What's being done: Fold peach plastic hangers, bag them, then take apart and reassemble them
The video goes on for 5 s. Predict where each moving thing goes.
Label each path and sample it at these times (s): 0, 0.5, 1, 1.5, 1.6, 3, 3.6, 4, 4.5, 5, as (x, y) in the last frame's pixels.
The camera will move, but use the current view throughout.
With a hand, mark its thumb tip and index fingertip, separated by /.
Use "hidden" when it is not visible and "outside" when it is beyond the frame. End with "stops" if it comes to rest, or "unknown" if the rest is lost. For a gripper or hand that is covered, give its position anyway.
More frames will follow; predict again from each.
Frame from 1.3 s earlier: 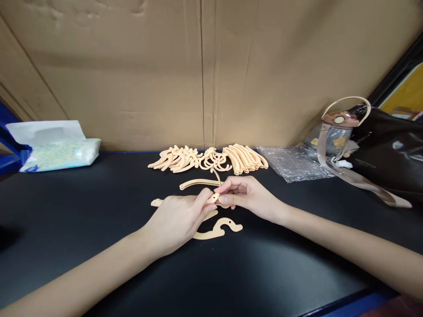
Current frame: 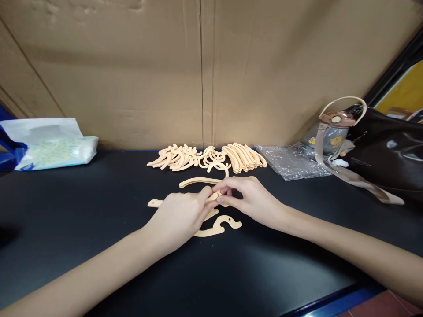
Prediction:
peach plastic hanger hook: (226, 173) (214, 168) (179, 158) (189, 163) (196, 160) (214, 174) (214, 170) (206, 150) (226, 141) (222, 169)
peach grooved hanger arm: (205, 200) (190, 196) (167, 178) (174, 184) (180, 188) (181, 216) (181, 211) (191, 195) (201, 181) (208, 198)
peach grooved hanger arm: (200, 180) (214, 182) (208, 179) (211, 190) (217, 197) (222, 206) (220, 207) (218, 190) (241, 167) (240, 185)
left hand: (211, 201)/(207, 205) (206, 192)/(202, 190) (186, 181)/(173, 181) (197, 185)/(186, 190) (204, 190)/(187, 194) (214, 196)/(215, 209) (211, 196)/(215, 201) (210, 185)/(215, 184) (195, 189)/(195, 192) (205, 196)/(193, 212)
right hand: (217, 199)/(211, 195) (227, 186)/(223, 183) (230, 183)/(230, 188) (230, 179)/(234, 190) (221, 198)/(224, 193) (220, 213)/(226, 213) (216, 213)/(226, 217) (219, 195)/(225, 205) (238, 172)/(254, 174) (238, 189)/(257, 189)

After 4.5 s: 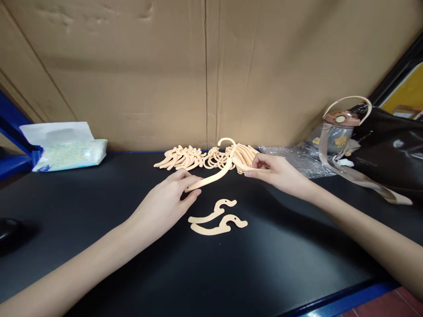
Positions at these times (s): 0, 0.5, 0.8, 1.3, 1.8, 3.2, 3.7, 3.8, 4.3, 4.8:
peach plastic hanger hook: (231, 142) (228, 169) (227, 173) (228, 171) (232, 170) (239, 178) (239, 178) (239, 178) (239, 178) (234, 177)
peach grooved hanger arm: (208, 180) (215, 197) (216, 200) (216, 199) (216, 198) (213, 200) stops
peach grooved hanger arm: (246, 167) (245, 185) (245, 189) (245, 191) (247, 193) (261, 206) hidden hidden hidden (249, 202)
peach notched hanger end piece: (215, 212) (215, 212) (215, 212) (215, 212) (215, 212) (226, 231) (222, 224) (222, 228) (198, 197) (186, 192)
left hand: (202, 188)/(201, 191) (212, 195)/(200, 211) (215, 203)/(199, 213) (212, 202)/(202, 208) (206, 204)/(210, 202) (221, 241)/(210, 242) (219, 227)/(221, 225) (220, 229)/(221, 229) (195, 201)/(189, 209) (202, 208)/(181, 201)
right hand: (243, 172)/(258, 173) (243, 189)/(262, 188) (244, 195)/(262, 193) (243, 198)/(260, 194) (247, 200)/(259, 196) (251, 222)/(251, 223) (238, 216)/(242, 221) (237, 218)/(241, 224) (239, 210)/(261, 215) (231, 209)/(225, 199)

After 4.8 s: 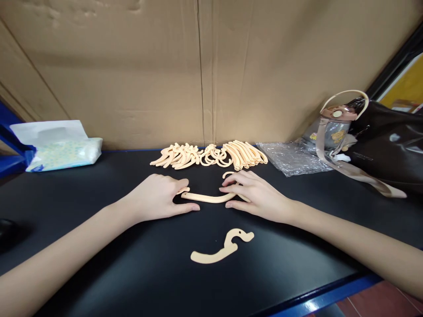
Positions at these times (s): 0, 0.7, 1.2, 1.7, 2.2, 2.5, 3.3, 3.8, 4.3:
peach plastic hanger hook: (229, 174) hidden hidden (236, 172) (236, 172) (237, 173) (237, 180) (241, 187) (217, 183)
peach grooved hanger arm: (209, 199) (208, 195) (209, 194) (210, 195) (211, 196) (211, 196) (211, 200) (213, 210) (207, 202)
peach notched hanger end piece: (182, 190) (182, 189) (184, 190) hidden hidden hidden (201, 173) hidden hidden
left hand: (198, 205)/(177, 199) (197, 198)/(176, 198) (198, 196)/(175, 200) (199, 196)/(183, 196) (198, 200)/(193, 186) (198, 199)/(194, 187) (185, 195)/(202, 200) (198, 215)/(218, 213) (196, 189)/(205, 193)
right hand: (227, 205)/(221, 195) (227, 199)/(226, 198) (229, 196)/(228, 197) (229, 196)/(229, 198) (230, 197)/(229, 198) (231, 196)/(230, 198) (230, 204)/(229, 195) (227, 214)/(224, 188) (225, 212)/(228, 204)

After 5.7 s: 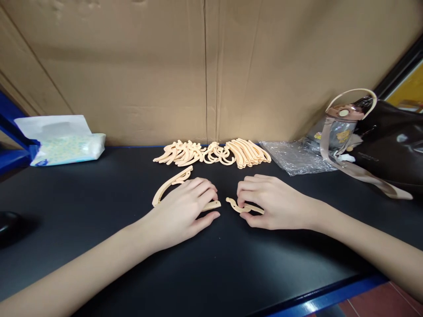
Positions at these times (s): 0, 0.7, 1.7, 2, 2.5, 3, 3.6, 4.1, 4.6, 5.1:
peach plastic hanger hook: (180, 181) (185, 183) (188, 183) (188, 182) (189, 182) (189, 181) (189, 182) (192, 185) (195, 188) (205, 189)
peach grooved hanger arm: (165, 186) (165, 186) (169, 185) (169, 186) (169, 186) (170, 185) (170, 186) (176, 194) (182, 200) (188, 206)
peach grooved hanger arm: (208, 206) (207, 207) (211, 207) (210, 208) (210, 210) (209, 210) (209, 211) (212, 212) (209, 221) (219, 215)
peach notched hanger end piece: (182, 174) (181, 173) (185, 172) (184, 171) (187, 172) (186, 171) (187, 172) (190, 175) (193, 177) (200, 186)
peach notched hanger end piece: (243, 209) (239, 208) (239, 207) (239, 207) (238, 209) (233, 207) (233, 211) (241, 203) (237, 192) (230, 188)
left hand: (218, 211)/(215, 206) (222, 208)/(224, 198) (224, 212)/(224, 209) (224, 212)/(223, 213) (225, 213)/(220, 216) (225, 213)/(222, 212) (225, 214)/(219, 218) (215, 195)/(210, 186) (200, 191)/(196, 175) (192, 182)/(194, 183)
right hand: (242, 213)/(247, 213) (240, 214)/(240, 212) (231, 211)/(236, 214) (233, 212)/(235, 216) (233, 213)/(235, 216) (233, 208)/(237, 215) (232, 217)/(231, 216) (240, 209)/(242, 211) (235, 214)/(238, 203) (246, 206)/(230, 213)

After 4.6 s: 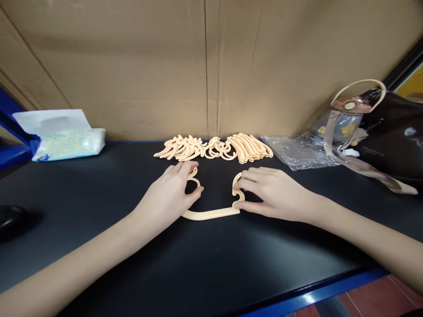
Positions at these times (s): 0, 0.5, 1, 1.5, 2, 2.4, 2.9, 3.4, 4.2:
peach plastic hanger hook: (196, 182) (206, 183) (226, 187) (219, 197) (220, 194) (219, 195) (219, 195) (218, 195) (176, 183)
peach grooved hanger arm: (183, 194) (188, 200) (224, 208) (232, 212) (236, 214) (236, 214) (236, 215) (236, 217) (191, 197)
peach grooved hanger arm: (210, 215) (220, 209) (239, 195) (231, 187) (232, 186) (232, 187) (232, 187) (231, 188) (192, 177)
peach notched hanger end piece: (193, 172) (201, 181) (210, 191) (208, 207) (210, 210) (210, 211) (209, 212) (208, 212) (167, 196)
peach notched hanger end piece: (238, 187) (231, 182) (224, 178) (213, 188) (214, 190) (214, 192) (213, 192) (214, 193) (168, 182)
left hand: (200, 186)/(197, 170) (192, 177)/(194, 178) (210, 196)/(211, 192) (221, 216)/(220, 181) (221, 219)/(229, 182) (220, 222)/(230, 189) (221, 225)/(230, 190) (222, 226)/(231, 192) (181, 202)/(185, 179)
right hand: (236, 208)/(238, 198) (247, 201)/(230, 207) (239, 184)/(234, 184) (232, 209)/(227, 196) (232, 229)/(220, 205) (232, 228)/(219, 206) (232, 228)/(217, 203) (232, 227)/(216, 204) (233, 217)/(218, 195)

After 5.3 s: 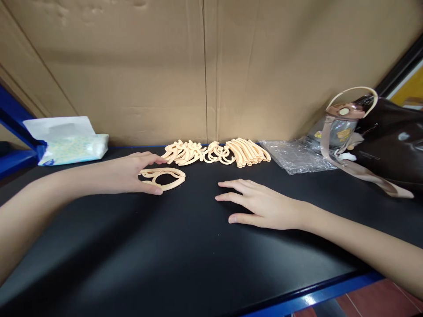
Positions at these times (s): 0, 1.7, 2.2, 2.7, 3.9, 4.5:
peach notched hanger end piece: hidden hidden (193, 169) (226, 208) (226, 204) (226, 204)
right hand: (229, 223)/(217, 201) (230, 223)/(217, 200) (228, 207)/(219, 175) (232, 195)/(227, 197) (237, 181)/(233, 182) (228, 153)/(229, 154)

